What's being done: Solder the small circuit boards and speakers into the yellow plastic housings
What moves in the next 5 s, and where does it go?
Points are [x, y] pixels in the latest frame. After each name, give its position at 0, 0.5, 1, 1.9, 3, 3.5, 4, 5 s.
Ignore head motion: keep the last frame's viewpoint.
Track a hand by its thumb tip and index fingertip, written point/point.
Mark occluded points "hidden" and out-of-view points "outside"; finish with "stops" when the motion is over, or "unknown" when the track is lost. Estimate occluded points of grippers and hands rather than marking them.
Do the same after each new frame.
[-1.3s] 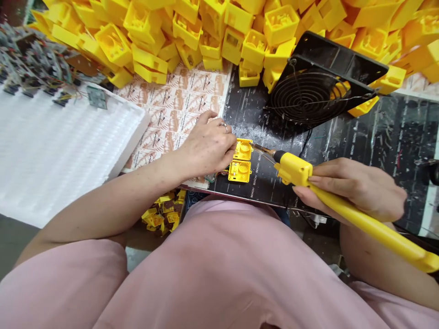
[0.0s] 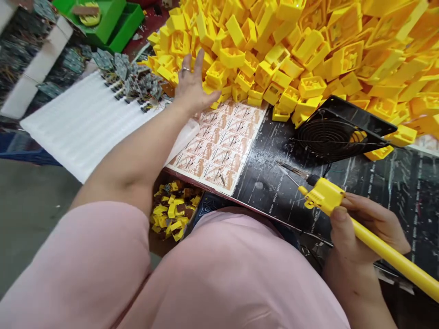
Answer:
yellow soldering gun: [336, 207] [344, 198] [321, 186] [289, 171] [341, 173] [290, 146] [301, 152] [314, 169]
yellow plastic housing: hidden hidden [256, 165] [256, 177] [264, 188] [261, 192] stops
yellow plastic housing: hidden [251, 122] [268, 154] [275, 181] [297, 179] [271, 162] [263, 176] [263, 176]
yellow plastic housing: hidden hidden [236, 146] [234, 149] [234, 149] [233, 151] [261, 152] [263, 160]
left hand: [225, 83]/[205, 52] [249, 131]/[249, 108] [247, 172]/[257, 158] [251, 183]/[261, 167] [258, 197]/[265, 179] [232, 153]/[232, 138] [257, 151]/[261, 140] [251, 123]/[245, 119]
right hand: [323, 205]/[354, 198] [329, 197]/[359, 187] unknown

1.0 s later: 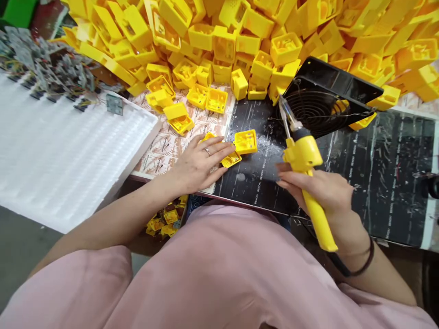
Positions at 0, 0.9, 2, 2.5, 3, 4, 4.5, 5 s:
yellow soldering gun: [302, 173] [269, 159] [322, 156] [267, 130] [279, 136] [294, 154] [294, 158] [257, 168]
yellow plastic housing: [231, 159] [233, 173] [243, 184] [239, 190] stops
yellow plastic housing: [246, 142] [255, 172] [277, 168] [248, 152] [242, 169] stops
yellow plastic housing: [209, 138] [206, 142] [206, 142] [206, 145] [238, 141] [240, 150] stops
yellow plastic housing: [198, 96] [198, 96] [198, 96] [198, 96] [198, 96] [205, 92] [239, 110] [242, 113]
left hand: [225, 167]/[235, 148] [231, 177]/[241, 158] [240, 191]/[246, 170] [204, 148]/[202, 129] [234, 140]/[237, 126] [222, 107]/[216, 103] [229, 115]/[240, 118] [211, 139]/[211, 114]

